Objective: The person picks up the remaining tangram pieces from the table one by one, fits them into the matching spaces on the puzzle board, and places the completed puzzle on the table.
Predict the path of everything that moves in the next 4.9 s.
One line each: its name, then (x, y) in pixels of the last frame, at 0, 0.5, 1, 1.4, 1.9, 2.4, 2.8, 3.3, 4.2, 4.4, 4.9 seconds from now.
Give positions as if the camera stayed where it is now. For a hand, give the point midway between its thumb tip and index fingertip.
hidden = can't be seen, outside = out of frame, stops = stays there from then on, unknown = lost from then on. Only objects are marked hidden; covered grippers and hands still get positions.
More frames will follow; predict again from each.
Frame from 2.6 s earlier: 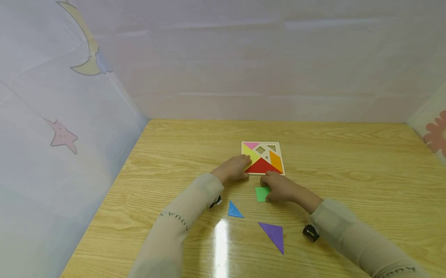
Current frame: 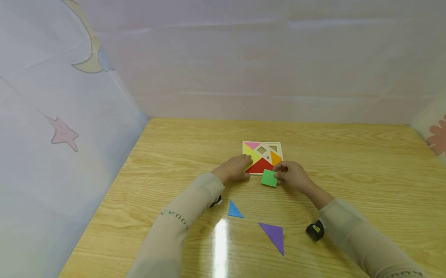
green square tangram piece: (270, 178) (269, 170) (272, 162) (272, 160) (273, 157) (272, 154) (269, 153) (267, 152) (265, 151) stops
right hand: (280, 174) (280, 167) (283, 160) (283, 158) (285, 155) (284, 152) (280, 151) (278, 151) (275, 150) stops

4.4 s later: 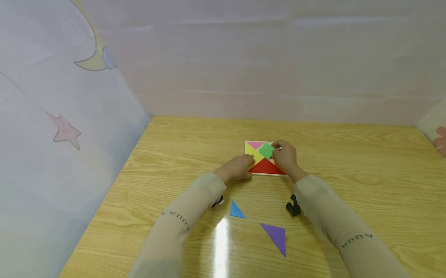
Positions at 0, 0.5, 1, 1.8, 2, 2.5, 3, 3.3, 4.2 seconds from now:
right hand: (278, 149) (275, 150) (273, 150) (268, 152) (268, 152) (272, 152) (278, 156) (278, 160) unknown

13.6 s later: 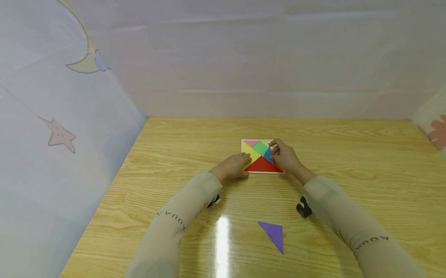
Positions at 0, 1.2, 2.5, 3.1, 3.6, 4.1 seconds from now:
right hand: (276, 152) (274, 151) (275, 157) (276, 160) (275, 168) unknown

